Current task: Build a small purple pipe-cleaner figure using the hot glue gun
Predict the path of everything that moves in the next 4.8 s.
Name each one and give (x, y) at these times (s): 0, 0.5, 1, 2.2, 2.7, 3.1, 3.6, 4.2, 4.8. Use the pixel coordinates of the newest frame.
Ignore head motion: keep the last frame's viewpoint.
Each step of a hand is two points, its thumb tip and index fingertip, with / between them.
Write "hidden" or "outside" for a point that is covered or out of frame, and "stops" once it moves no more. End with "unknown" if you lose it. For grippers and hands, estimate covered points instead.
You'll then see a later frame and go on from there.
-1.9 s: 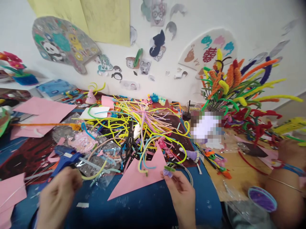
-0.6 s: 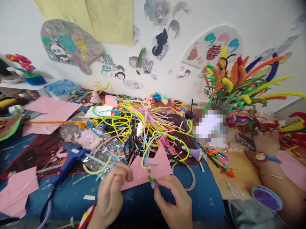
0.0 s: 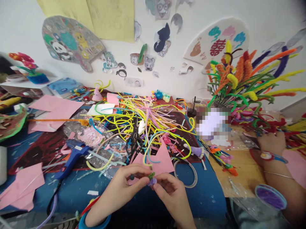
small purple pipe-cleaner grapes with green leaves: (152, 179) (151, 178) (151, 174) (150, 173) (147, 183) (148, 183) (150, 178) (147, 172) (155, 174)
purple pipe-cleaner cone hat with white pom-pom: (197, 151) (197, 151) (197, 151) (197, 151) (197, 151) (197, 151) (197, 151) (197, 151) (187, 153)
left hand: (149, 177)/(153, 175) (149, 175)/(152, 176) (150, 177)/(150, 174) (150, 173)/(150, 172) (143, 177)/(149, 174) (138, 171)/(141, 173) (152, 188)/(152, 174) (150, 177)/(149, 175) (158, 182)/(157, 177)
right hand: (153, 184)/(152, 182) (153, 179)/(153, 185) (153, 176)/(151, 185) (149, 178)/(149, 183) (155, 183)/(151, 182) (157, 189)/(151, 184) (158, 181)/(153, 179) (198, 150)/(207, 146) (186, 160)/(206, 151)

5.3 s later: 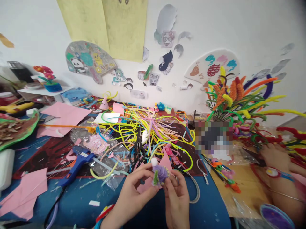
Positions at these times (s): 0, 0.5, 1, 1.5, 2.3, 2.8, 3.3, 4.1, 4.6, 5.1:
blue hot glue gun: (82, 157) (82, 157) (82, 157) (82, 157) (82, 157) (82, 157) (82, 157) (79, 153) (77, 163) (100, 195)
small purple pipe-cleaner grapes with green leaves: (156, 179) (157, 172) (160, 177) (144, 182) (136, 182) (115, 196) (67, 200) (27, 187) (26, 194) (51, 197)
purple pipe-cleaner cone hat with white pom-pom: (161, 172) (157, 167) (158, 171) (141, 179) (120, 183) (92, 202) outside outside outside outside
left hand: (158, 185)/(157, 181) (156, 176)/(154, 179) (157, 183)/(155, 178) (143, 182)/(149, 173) (120, 176)/(127, 175) (112, 200)/(111, 201) (59, 205)/(57, 210) (24, 190)/(25, 192) (20, 198)/(22, 198) (41, 206)/(39, 212)
right hand: (168, 179)/(170, 172) (163, 181)/(163, 174) (166, 177)/(164, 175) (148, 185)/(150, 185) (139, 179)/(137, 181) (118, 192)/(118, 192) (76, 175)/(77, 193) (61, 165)/(66, 162) (49, 192)/(56, 182) (74, 211)/(72, 210)

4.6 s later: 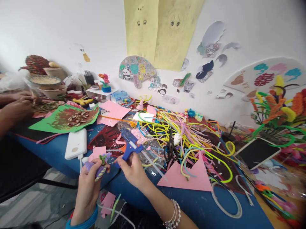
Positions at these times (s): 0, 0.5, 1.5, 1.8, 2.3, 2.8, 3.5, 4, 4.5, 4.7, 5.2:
blue hot glue gun: (131, 146) (147, 175) (137, 170) (136, 170) (136, 169) (136, 170) (136, 170) (137, 169) (134, 174) (135, 172) (137, 171)
small purple pipe-cleaner grapes with green leaves: (105, 158) (118, 164) (110, 161) (111, 162) (110, 162) (111, 161) (109, 163) stops
purple pipe-cleaner cone hat with white pom-pom: (92, 167) (102, 174) (93, 176) (93, 177) (93, 178) (93, 178) (90, 179) (88, 180) stops
left hand: (104, 159)/(102, 160) (114, 168)/(112, 172) (108, 167)/(106, 170) (108, 168)/(107, 170) (107, 169)/(106, 170) (107, 169)/(106, 171) (106, 170)/(105, 172) (105, 169)/(104, 172) stops
right hand: (119, 160)/(120, 155) (134, 179)/(130, 178) (129, 174)/(128, 170) (129, 175)/(127, 168) (128, 174)/(127, 168) (128, 176)/(126, 173) (128, 174)/(127, 170) (129, 175)/(127, 174) (126, 179)/(126, 175) (127, 177)/(126, 173) (128, 175)/(127, 171)

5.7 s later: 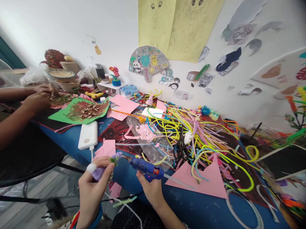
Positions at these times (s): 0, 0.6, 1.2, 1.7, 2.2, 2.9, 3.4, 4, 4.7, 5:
blue hot glue gun: (146, 168) (142, 171) (141, 171) (143, 169) (142, 171) (145, 169) (142, 156) (139, 139) (136, 140) (136, 140)
small purple pipe-cleaner grapes with green leaves: (116, 158) (116, 158) (114, 156) (114, 158) (114, 159) (114, 161) (105, 169) (112, 161) (134, 160) (139, 171)
purple pipe-cleaner cone hat with white pom-pom: (97, 173) (100, 173) (96, 172) (95, 172) (94, 172) (94, 174) (82, 180) (94, 169) (118, 162) (125, 165)
right hand: (138, 172)/(136, 170) (133, 175)/(134, 171) (133, 175)/(134, 172) (134, 174)/(134, 170) (133, 175)/(134, 171) (135, 173)/(135, 169) (136, 166)/(138, 167) (132, 155)/(135, 143) (140, 154)/(136, 160) (140, 165)/(139, 172)

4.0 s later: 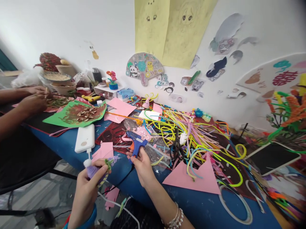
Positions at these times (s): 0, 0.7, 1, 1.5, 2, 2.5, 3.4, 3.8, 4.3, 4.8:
small purple pipe-cleaner grapes with green leaves: (111, 162) (132, 161) (137, 171) (137, 177) (151, 170) (173, 193) (195, 195) (207, 181) (198, 164) (192, 160)
purple pipe-cleaner cone hat with white pom-pom: (93, 170) (117, 162) (123, 166) (125, 168) (125, 163) (162, 167) (190, 165) (181, 159) (177, 159) (178, 160)
left hand: (108, 164)/(106, 167) (127, 161)/(125, 165) (134, 170)/(131, 172) (134, 175)/(132, 176) (132, 158)/(140, 162) (162, 161)/(170, 160) (184, 167)/(193, 170) (180, 157)/(188, 166) (171, 155)/(177, 155) (171, 156)/(176, 154)
right hand: (130, 156)/(133, 145) (138, 154)/(134, 161) (138, 165)/(137, 172) (138, 173)/(139, 174) (152, 166)/(154, 170) (178, 187)/(175, 190) (208, 199)/(198, 198) (217, 180)/(212, 186) (205, 168)/(200, 169) (197, 162)/(193, 164)

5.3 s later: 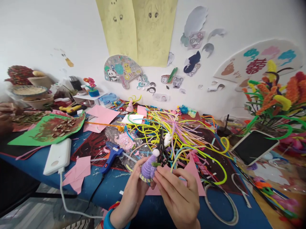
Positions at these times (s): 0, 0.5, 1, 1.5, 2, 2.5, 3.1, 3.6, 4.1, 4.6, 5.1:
small purple pipe-cleaner grapes with green leaves: (155, 169) (154, 170) (154, 173) (153, 178) (156, 182) (155, 189) (156, 182) (157, 180) (157, 181) (156, 181) (159, 177)
purple pipe-cleaner cone hat with white pom-pom: (150, 167) (149, 170) (148, 171) (148, 176) (149, 180) (149, 183) (150, 178) (151, 178) (150, 179) (151, 177) (156, 174)
left hand: (141, 164)/(148, 158) (140, 166)/(148, 163) (137, 169)/(146, 164) (133, 177)/(142, 169) (132, 183)/(141, 173) (132, 185)/(144, 177) (135, 175)/(147, 169) (137, 177)/(149, 171) (136, 177)/(148, 171) (141, 171)/(153, 169) (151, 172)/(158, 170)
right hand: (162, 178)/(154, 173) (161, 178)/(154, 170) (163, 184)/(157, 178) (160, 194)/(153, 180) (164, 196)/(156, 184) (165, 198)/(154, 187) (162, 186)/(157, 187) (161, 186)/(157, 185) (161, 185)/(157, 185) (165, 192)/(159, 189) (154, 188)/(160, 172)

